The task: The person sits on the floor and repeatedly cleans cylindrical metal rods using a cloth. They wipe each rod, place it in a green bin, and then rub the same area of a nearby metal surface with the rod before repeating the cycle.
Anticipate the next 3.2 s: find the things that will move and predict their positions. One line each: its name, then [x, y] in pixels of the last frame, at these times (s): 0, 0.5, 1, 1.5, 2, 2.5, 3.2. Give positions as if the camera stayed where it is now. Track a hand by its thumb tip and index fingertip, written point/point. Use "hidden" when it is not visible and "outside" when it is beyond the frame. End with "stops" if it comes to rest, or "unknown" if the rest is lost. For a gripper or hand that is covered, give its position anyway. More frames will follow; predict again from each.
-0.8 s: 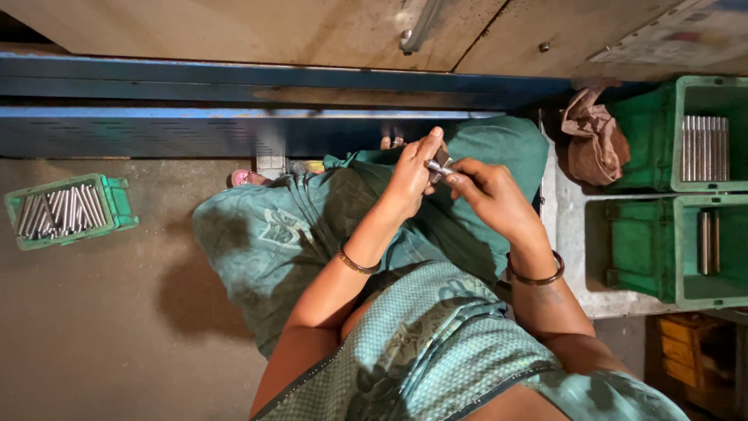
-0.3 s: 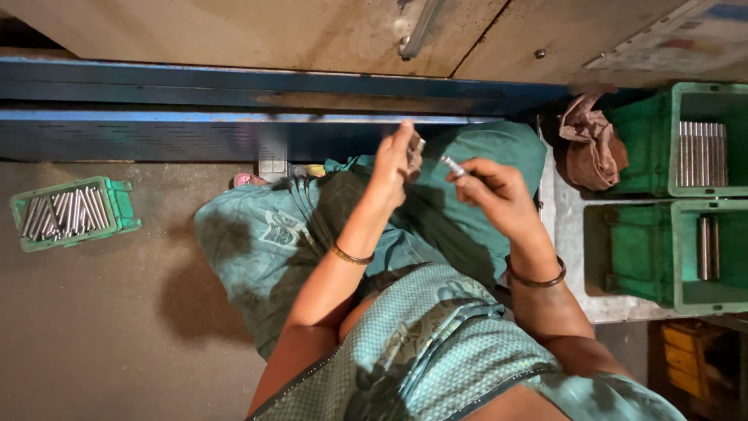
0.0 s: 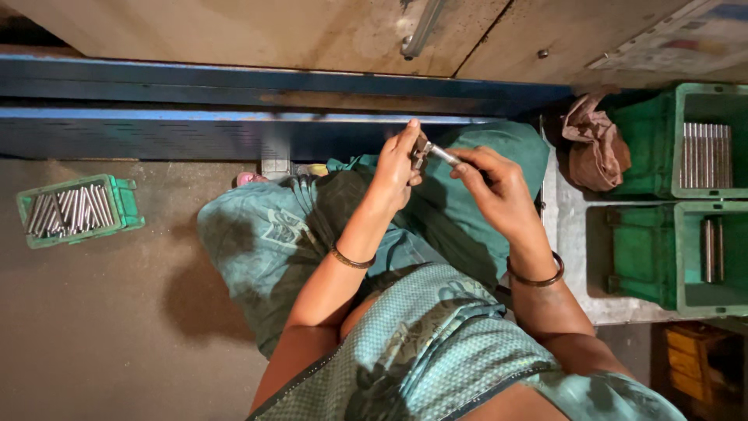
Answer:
shiny cylindrical metal rod: [448, 158] [440, 167] [437, 166] [431, 166] [479, 148] [594, 173] [611, 189]
small metal gauge block: [420, 151] [428, 156] [430, 155] [425, 155] [456, 164] [562, 190] [562, 209]
left hand: [413, 122]/[420, 147] [422, 125]/[429, 153] [423, 127]/[431, 152] [412, 124]/[420, 151] [452, 143]/[459, 154] [557, 196]/[556, 176] [572, 214]/[576, 188]
right hand: [458, 169]/[450, 154] [446, 177]/[445, 158] [444, 176]/[444, 162] [444, 176]/[441, 173] [469, 167]/[477, 160] [578, 191]/[584, 178] [604, 199]/[603, 196]

